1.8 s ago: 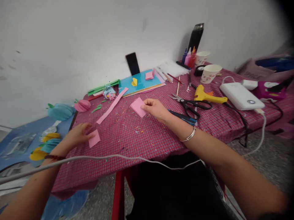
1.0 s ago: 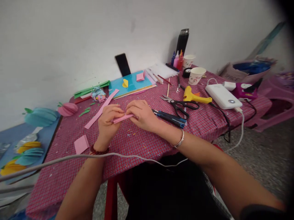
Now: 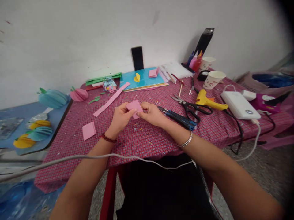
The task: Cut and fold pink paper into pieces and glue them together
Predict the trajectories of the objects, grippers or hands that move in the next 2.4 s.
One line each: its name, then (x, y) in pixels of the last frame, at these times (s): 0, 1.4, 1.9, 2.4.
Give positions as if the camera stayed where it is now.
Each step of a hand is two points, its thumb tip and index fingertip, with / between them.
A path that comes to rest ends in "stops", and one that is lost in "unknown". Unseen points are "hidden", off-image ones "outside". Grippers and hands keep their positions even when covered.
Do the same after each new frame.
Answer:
left hand: (136, 110)/(135, 110) (144, 114)/(143, 109) (137, 108)/(135, 106) (131, 105)/(128, 104)
right hand: (137, 113)/(139, 114) (139, 111)/(140, 110) (138, 112)/(141, 113) (141, 103)/(140, 109)

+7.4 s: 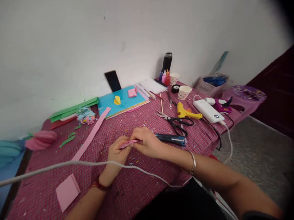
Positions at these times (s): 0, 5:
folded pink paper piece: (129, 144) (119, 135)
left hand: (135, 144)/(135, 146) (124, 135)/(121, 137)

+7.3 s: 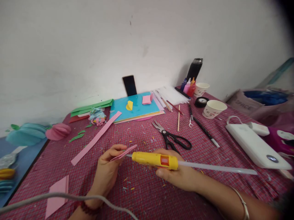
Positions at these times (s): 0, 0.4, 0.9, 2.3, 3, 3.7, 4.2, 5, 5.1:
folded pink paper piece: (124, 153) (125, 153) (126, 153) (128, 159) (130, 160) (128, 158) (129, 158) (120, 155) (119, 155)
yellow hot glue gun: (156, 161) (157, 161) (157, 163) (156, 186) (155, 184) (154, 183) (155, 181) (157, 178) (157, 177)
left hand: (125, 155)/(121, 157) (126, 156)/(122, 157) (127, 156)/(123, 157) (131, 163)/(129, 159) (136, 165)/(137, 163) (134, 162)/(133, 161) (133, 162)/(132, 161) (124, 157)/(123, 154) (123, 157)/(121, 155)
right hand: (154, 173)/(155, 168) (155, 175)/(153, 167) (154, 177)/(152, 168) (149, 187)/(152, 181) (150, 180)/(153, 179) (150, 180)/(153, 176) (151, 176)/(154, 176) (153, 174)/(155, 173) (153, 174)/(155, 172)

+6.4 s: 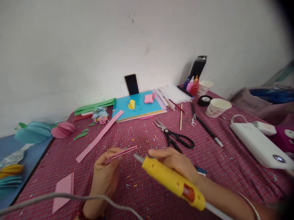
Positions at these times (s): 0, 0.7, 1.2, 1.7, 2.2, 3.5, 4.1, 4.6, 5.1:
folded pink paper piece: (122, 153) (128, 161) (128, 162) (128, 162) (129, 157) (129, 157) (128, 157) (126, 158) (124, 157)
yellow hot glue gun: (174, 182) (157, 203) (161, 204) (162, 176) (158, 177) (160, 176) (161, 173) (161, 171) (162, 169)
left hand: (124, 156)/(119, 156) (130, 164)/(126, 165) (130, 163)/(125, 163) (133, 164)/(128, 163) (134, 160)/(133, 155) (132, 161)/(129, 157) (133, 160)/(131, 156) (130, 161)/(125, 158) (128, 160)/(123, 157)
right hand: (160, 175)/(159, 174) (154, 200)/(152, 191) (153, 203)/(148, 195) (153, 186)/(146, 174) (150, 178)/(150, 174) (152, 175)/(156, 174) (152, 173)/(157, 173) (154, 171)/(158, 171) (155, 166)/(159, 169)

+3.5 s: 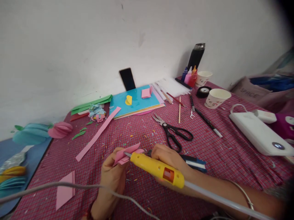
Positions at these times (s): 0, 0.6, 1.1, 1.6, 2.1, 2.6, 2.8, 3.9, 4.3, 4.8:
folded pink paper piece: (126, 153) (126, 153) (123, 154) (121, 154) (118, 153) (118, 152) (118, 152) (126, 182) (127, 217) outside
yellow hot glue gun: (158, 170) (159, 168) (159, 166) (160, 163) (160, 160) (161, 159) (161, 158) (189, 131) (187, 137) (206, 178)
left hand: (130, 157)/(126, 153) (131, 156)/(128, 153) (127, 157)/(123, 154) (125, 157)/(120, 153) (122, 156)/(116, 151) (121, 156)/(115, 152) (121, 156)/(114, 152) (123, 188)/(120, 187) outside/(121, 212) outside
right hand: (150, 170)/(154, 168) (150, 167)/(156, 167) (152, 166)/(157, 165) (154, 161)/(158, 163) (156, 160)/(158, 161) (156, 159)/(159, 161) (156, 159)/(159, 160) (193, 137)/(189, 132) (193, 141)/(186, 135) outside

